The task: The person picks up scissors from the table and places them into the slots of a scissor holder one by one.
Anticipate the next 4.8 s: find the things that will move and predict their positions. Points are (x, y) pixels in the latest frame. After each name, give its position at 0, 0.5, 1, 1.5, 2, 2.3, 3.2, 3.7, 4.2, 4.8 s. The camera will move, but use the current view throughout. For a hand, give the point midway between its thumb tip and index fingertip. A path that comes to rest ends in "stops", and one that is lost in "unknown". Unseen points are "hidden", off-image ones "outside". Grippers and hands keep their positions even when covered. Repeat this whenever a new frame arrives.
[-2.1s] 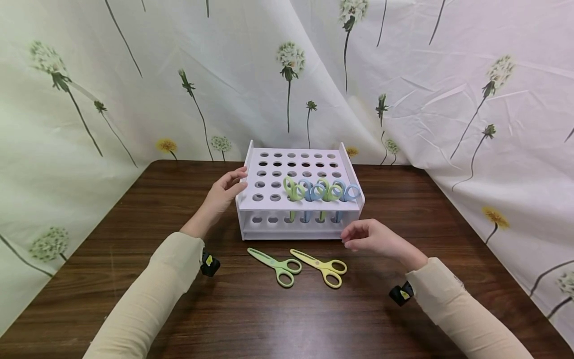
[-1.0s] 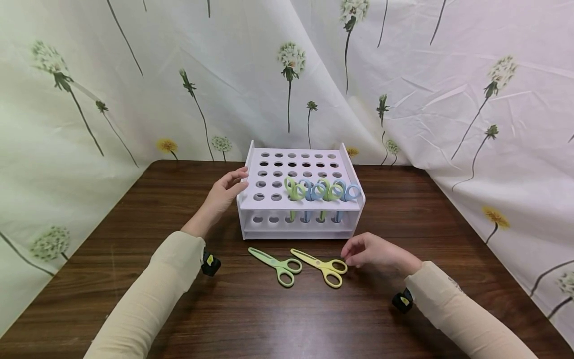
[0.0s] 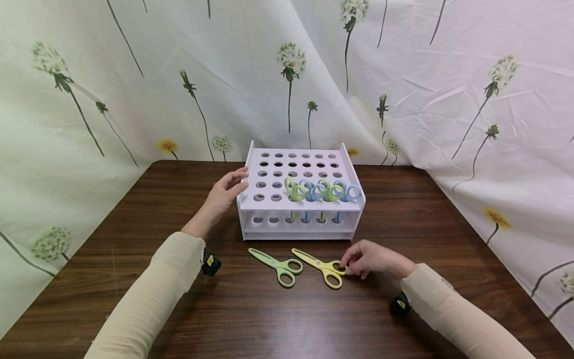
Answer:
yellow scissors: (321, 266) (321, 266) (322, 262) (323, 252) (328, 237) (326, 228) (325, 212) (321, 201) (318, 186) (314, 178)
right hand: (333, 270) (333, 274) (332, 268) (333, 254) (337, 232) (337, 221) (337, 203) (334, 188) (328, 173) (323, 163)

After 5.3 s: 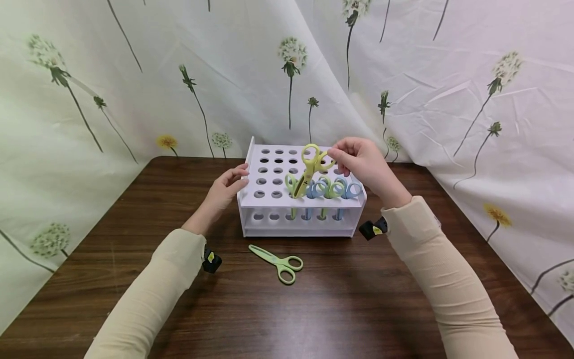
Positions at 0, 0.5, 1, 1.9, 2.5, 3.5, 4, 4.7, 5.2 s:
yellow scissors: (310, 171) (305, 168) (300, 166) (292, 167) (287, 170) (284, 176) (282, 179) (282, 183) (280, 184)
right hand: (318, 155) (312, 151) (307, 149) (295, 150) (290, 152) (284, 160) (282, 164) (280, 169) (278, 171)

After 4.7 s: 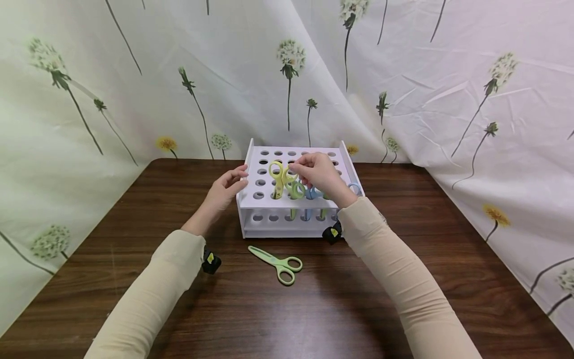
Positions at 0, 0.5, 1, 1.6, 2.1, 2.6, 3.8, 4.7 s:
right hand: (279, 170) (277, 172) (275, 175) stops

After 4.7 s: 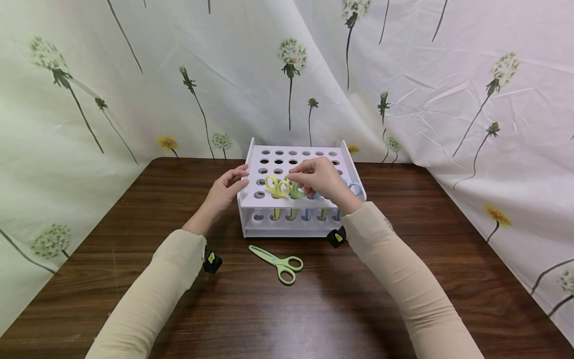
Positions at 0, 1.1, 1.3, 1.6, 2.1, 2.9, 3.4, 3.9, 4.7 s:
right hand: (277, 178) (286, 186) (287, 188) (287, 193) (288, 200) (289, 215) (288, 226) (287, 235) (286, 248)

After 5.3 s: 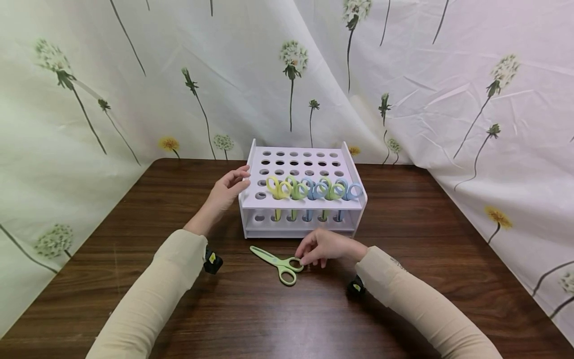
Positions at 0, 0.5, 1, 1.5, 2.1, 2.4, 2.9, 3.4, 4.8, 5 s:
light green scissors: (279, 263) (279, 263) (279, 263) (279, 263) (279, 259) (279, 252) (280, 243) (282, 233) (283, 209) (283, 207)
right hand: (288, 262) (288, 265) (290, 270) (291, 270) (291, 264) (290, 255) (290, 243) (292, 229) (293, 202) (293, 199)

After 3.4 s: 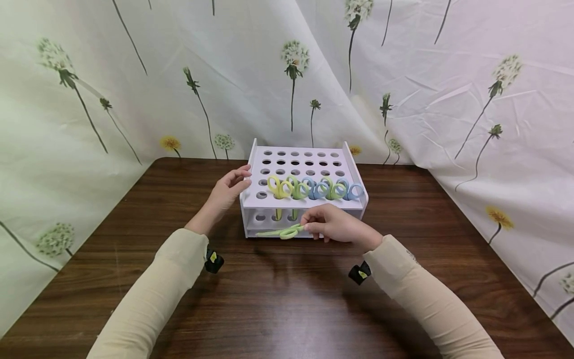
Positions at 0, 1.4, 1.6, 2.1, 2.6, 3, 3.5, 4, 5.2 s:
light green scissors: (283, 232) (284, 209) (284, 206) (286, 200) (286, 195) (285, 187) (283, 180) (282, 174) (272, 170)
right hand: (293, 229) (294, 202) (294, 199) (295, 190) (294, 182) (291, 173) (289, 164) (288, 158) (277, 153)

